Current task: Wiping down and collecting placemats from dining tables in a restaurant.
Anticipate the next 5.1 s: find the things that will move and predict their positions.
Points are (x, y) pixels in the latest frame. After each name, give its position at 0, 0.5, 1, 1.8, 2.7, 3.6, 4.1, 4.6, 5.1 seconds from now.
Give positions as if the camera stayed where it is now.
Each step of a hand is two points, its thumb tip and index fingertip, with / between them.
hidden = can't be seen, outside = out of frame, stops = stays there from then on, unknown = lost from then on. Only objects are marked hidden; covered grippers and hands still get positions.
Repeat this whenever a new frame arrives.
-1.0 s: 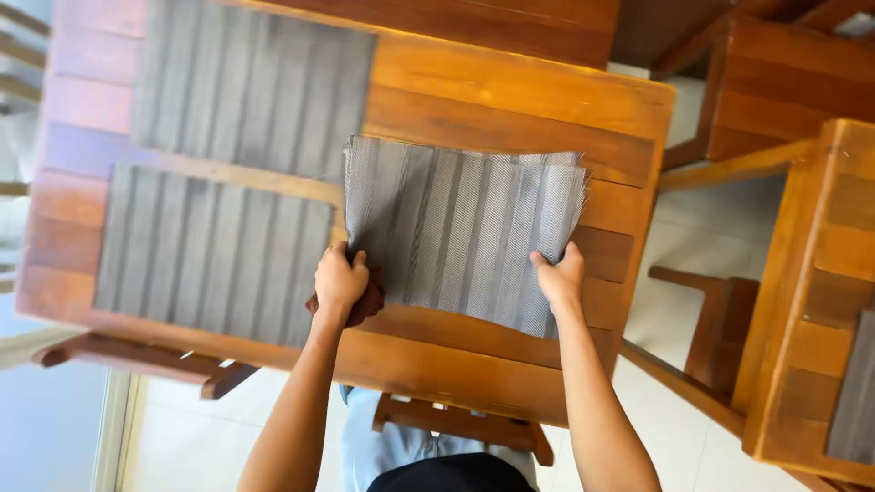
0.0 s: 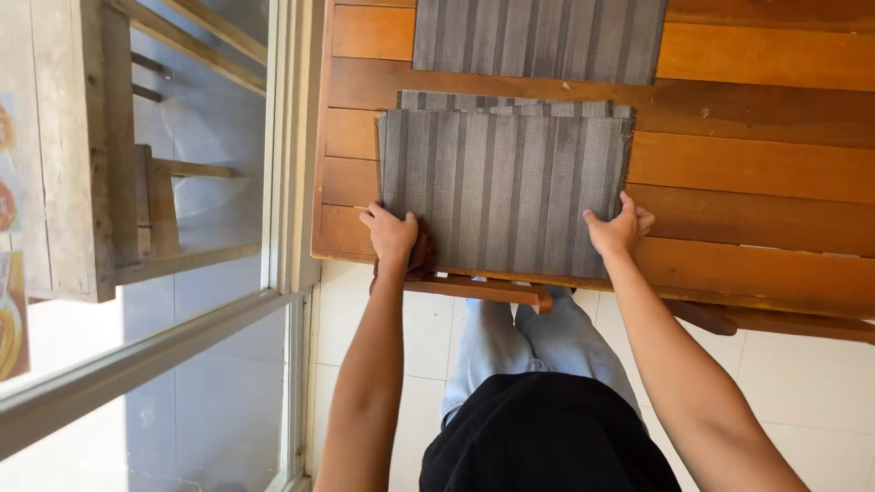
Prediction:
stack of gray striped placemats: (503, 191) (498, 191) (504, 149) outside (558, 165) outside hidden hidden outside
dark red cloth: (418, 260) (420, 254) (427, 229) (463, 69) (454, 228) (764, 345) outside outside outside
left hand: (409, 213)/(376, 205) (412, 209)/(393, 208) (413, 182)/(401, 187) (460, 19)/(419, 18) (467, 178)/(453, 171) outside outside outside outside
right hand: (587, 211)/(627, 193) (566, 213)/(598, 213) (582, 173)/(591, 170) (617, 30)/(673, 13) (617, 206)/(629, 195) outside outside unknown

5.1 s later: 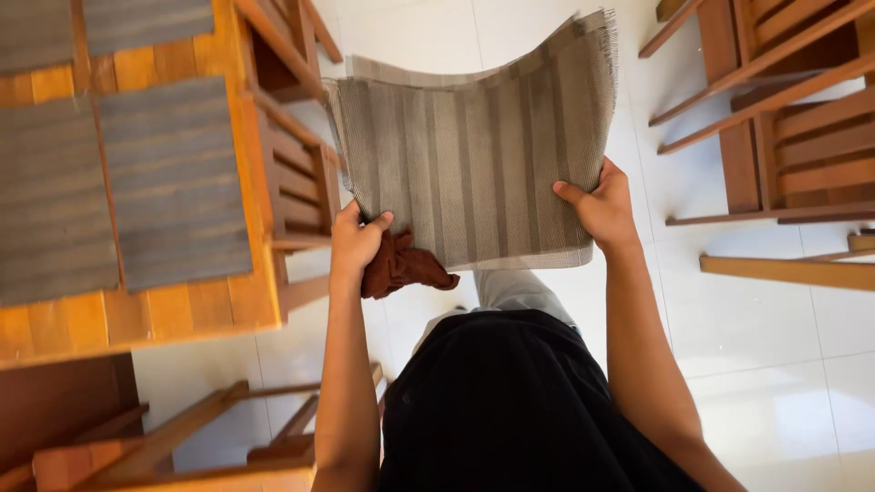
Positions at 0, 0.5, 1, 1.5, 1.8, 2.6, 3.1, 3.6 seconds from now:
stack of gray striped placemats: (473, 167) (554, 19) outside outside outside outside outside outside
dark red cloth: (403, 267) (510, 93) (513, 5) outside outside outside outside outside
left hand: (387, 214)/(380, 201) (500, 62)/(493, 59) outside outside outside outside outside outside
right hand: (557, 181)/(566, 156) (596, 33)/(600, 22) outside outside outside outside outside outside

